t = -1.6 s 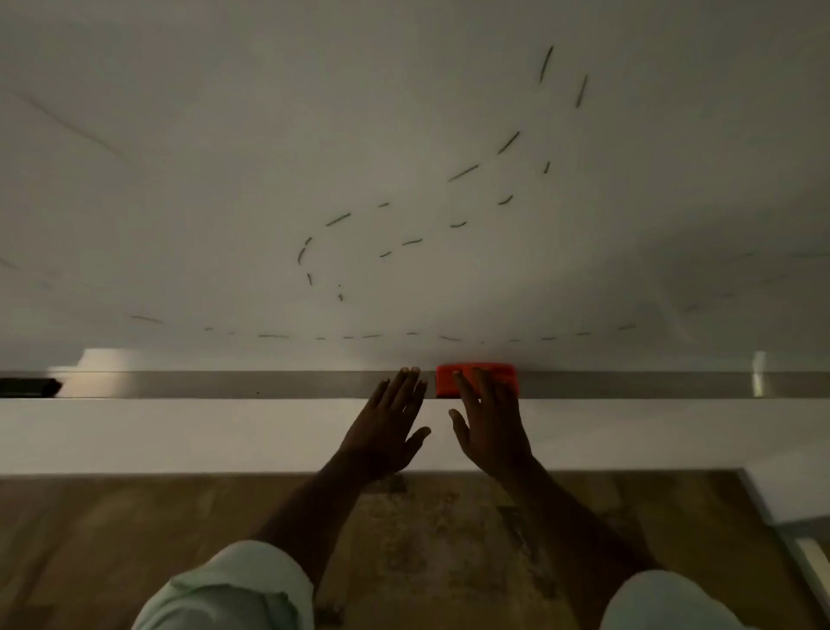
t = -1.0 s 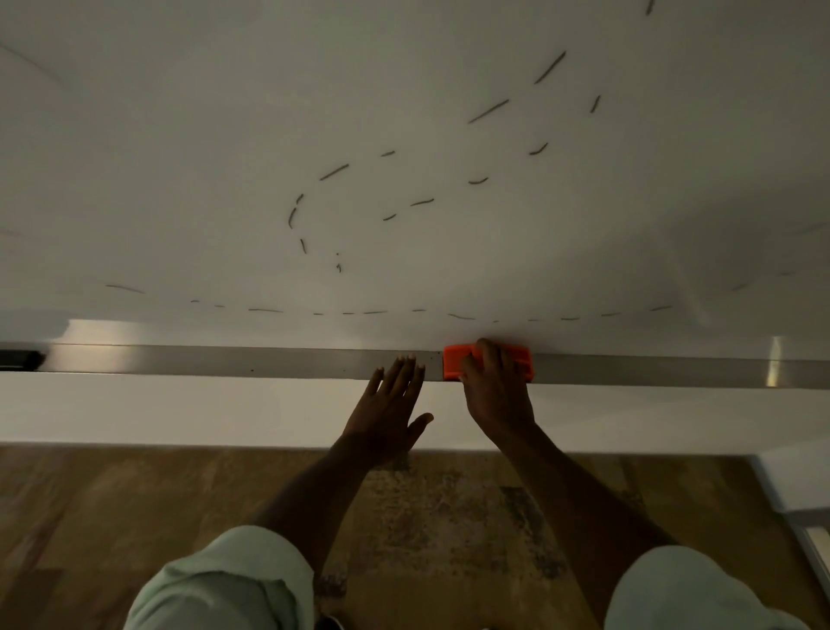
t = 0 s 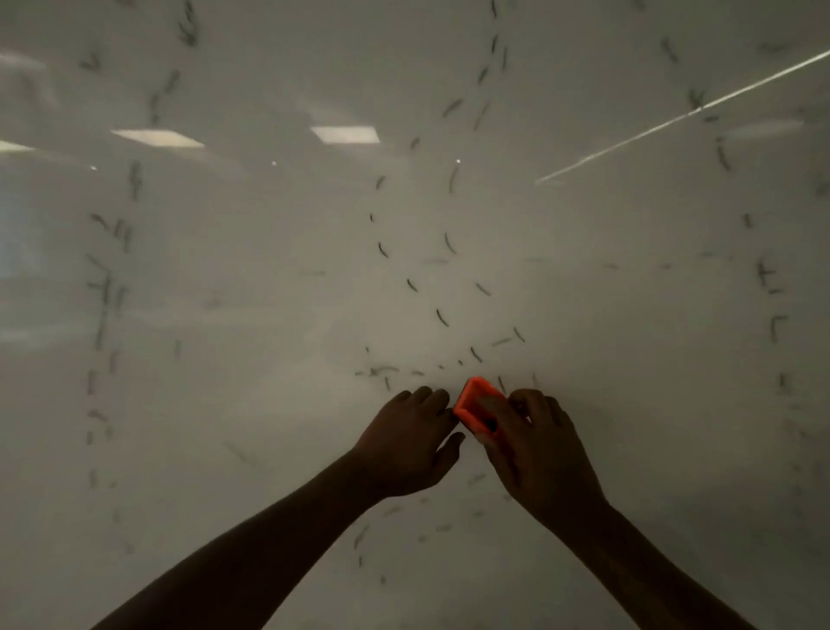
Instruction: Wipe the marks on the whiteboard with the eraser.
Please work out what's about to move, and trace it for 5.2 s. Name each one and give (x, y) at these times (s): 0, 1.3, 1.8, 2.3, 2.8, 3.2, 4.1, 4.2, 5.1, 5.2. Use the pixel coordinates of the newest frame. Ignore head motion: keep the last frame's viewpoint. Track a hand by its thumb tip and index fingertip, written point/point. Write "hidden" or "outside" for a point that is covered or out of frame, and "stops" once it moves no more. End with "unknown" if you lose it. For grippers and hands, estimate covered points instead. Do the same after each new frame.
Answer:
red whiteboard eraser: (485, 413) outside outside outside outside outside outside outside outside (136, 44)
left hand: (458, 434)/(444, 433) (312, 139)/(291, 77) (313, 139)/(291, 75) (331, 83)/(305, 45) (333, 80)/(308, 40) (331, 79)/(306, 35) (300, 89)/(278, 45) (301, 90)/(280, 48) (55, 65)/(18, 37) (51, 67)/(17, 41)
right hand: (482, 435)/(487, 391) outside outside outside outside outside outside outside (183, 44)/outside (166, 93)/(132, 33)

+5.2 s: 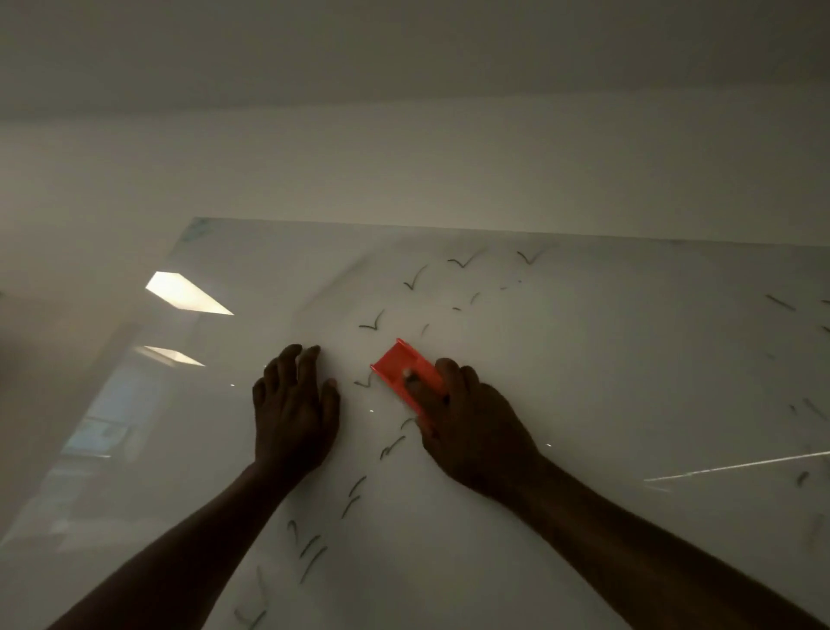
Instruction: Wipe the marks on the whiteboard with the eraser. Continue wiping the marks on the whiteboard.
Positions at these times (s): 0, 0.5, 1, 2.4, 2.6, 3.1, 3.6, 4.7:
red whiteboard eraser: (411, 378) (369, 357) (339, 384) (530, 264) (304, 331) (263, 328) (300, 380) (304, 554)
left hand: (331, 380)/(311, 355) (317, 388)/(307, 357) (311, 389)/(303, 360) (313, 392)/(306, 356) (289, 396)/(280, 364) (256, 407)/(249, 377) (260, 407)/(249, 377) (275, 421)/(279, 381)
right hand: (422, 422)/(416, 372) (390, 380)/(378, 337) (347, 425)/(337, 377) (505, 291)/(535, 253) (314, 369)/(302, 328) (282, 337)/(266, 307) (301, 431)/(297, 382) (340, 570)/(329, 506)

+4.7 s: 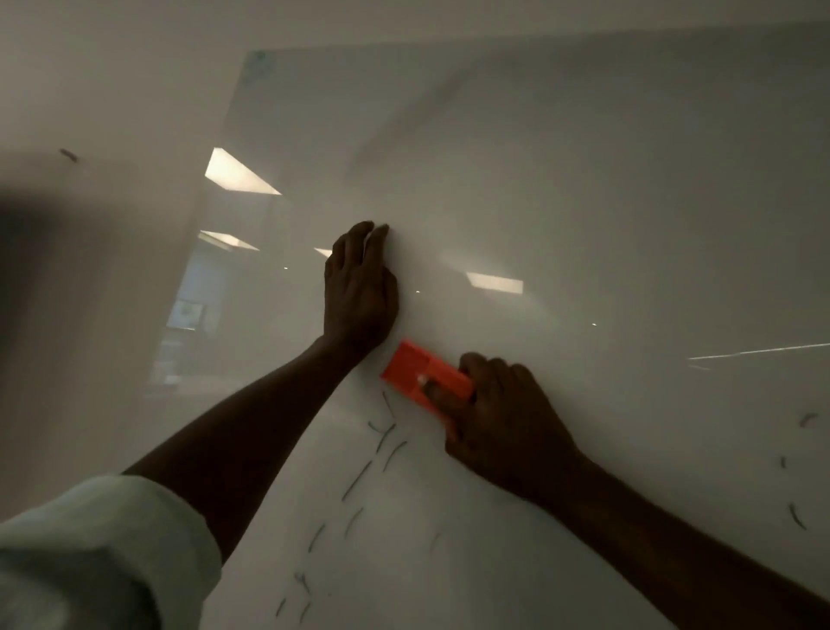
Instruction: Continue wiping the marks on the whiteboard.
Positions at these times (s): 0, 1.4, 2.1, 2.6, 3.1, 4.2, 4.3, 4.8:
red whiteboard eraser: (429, 383) (513, 550) outside outside outside outside outside outside
left hand: (379, 272)/(377, 233) (557, 317)/(558, 278) (582, 324)/(570, 283) (763, 315)/(745, 276) (778, 320)/(749, 286) (785, 326)/(741, 284) (814, 326)/(759, 283) outside
right hand: (462, 397)/(450, 344) (573, 586)/(546, 534) outside outside outside outside outside outside

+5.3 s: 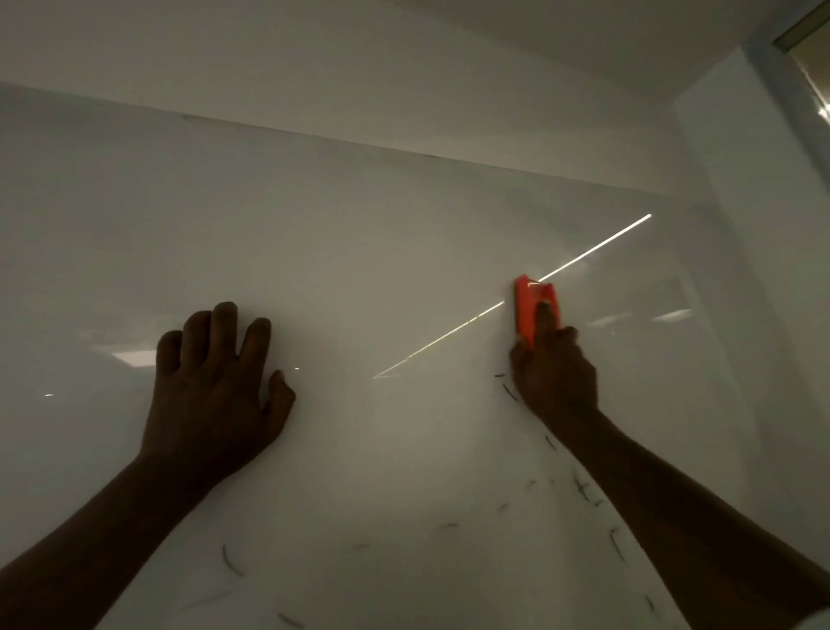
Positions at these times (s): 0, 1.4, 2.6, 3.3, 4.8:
red whiteboard eraser: (536, 312) (600, 466) outside outside outside
left hand: (279, 373)/(243, 332) (225, 435)/(225, 378) (98, 616)/(121, 563) outside/(151, 576) (461, 528)/(462, 490)
right hand: (518, 342)/(554, 299) (576, 491)/(621, 473) outside outside outside

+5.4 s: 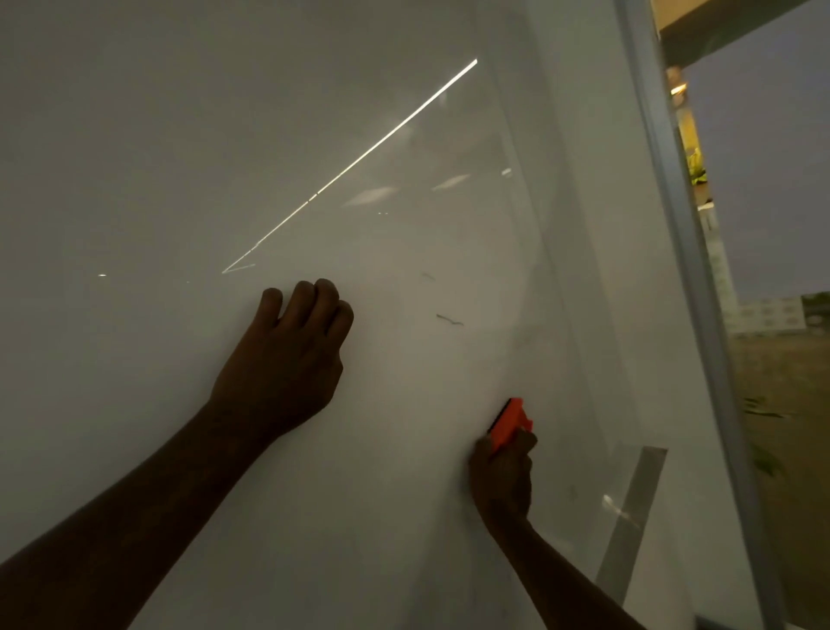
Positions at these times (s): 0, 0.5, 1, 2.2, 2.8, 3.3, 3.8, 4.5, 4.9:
red whiteboard eraser: (508, 426) (493, 340) (447, 380) (548, 571) outside outside outside outside outside
left hand: (326, 340)/(317, 306) (336, 337)/(329, 302) (354, 358)/(345, 320) (430, 463)/(430, 429) (430, 471)/(430, 438) (396, 583)/(397, 550) outside outside outside
right hand: (488, 438)/(528, 430) (480, 367)/(512, 346) (423, 413)/(456, 381) (525, 572)/(549, 573) outside outside outside outside outside

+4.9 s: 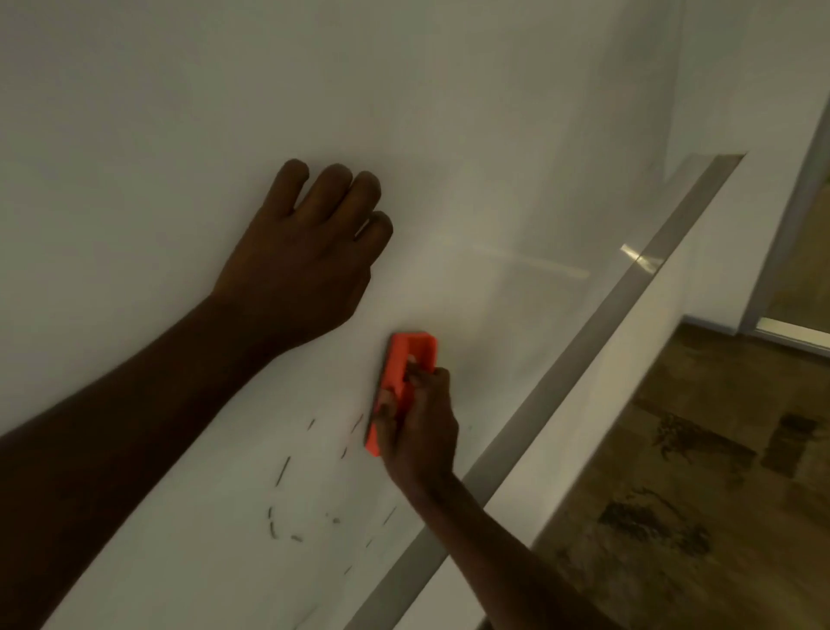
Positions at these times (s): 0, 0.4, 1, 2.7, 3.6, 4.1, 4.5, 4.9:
red whiteboard eraser: (402, 392) (368, 446) (392, 460) outside hidden outside outside hidden
left hand: (348, 251)/(351, 223) (247, 362)/(263, 326) (169, 382)/(190, 338) outside unknown
right hand: (396, 393)/(411, 376) (338, 438)/(366, 419) (370, 444)/(401, 427) outside unknown

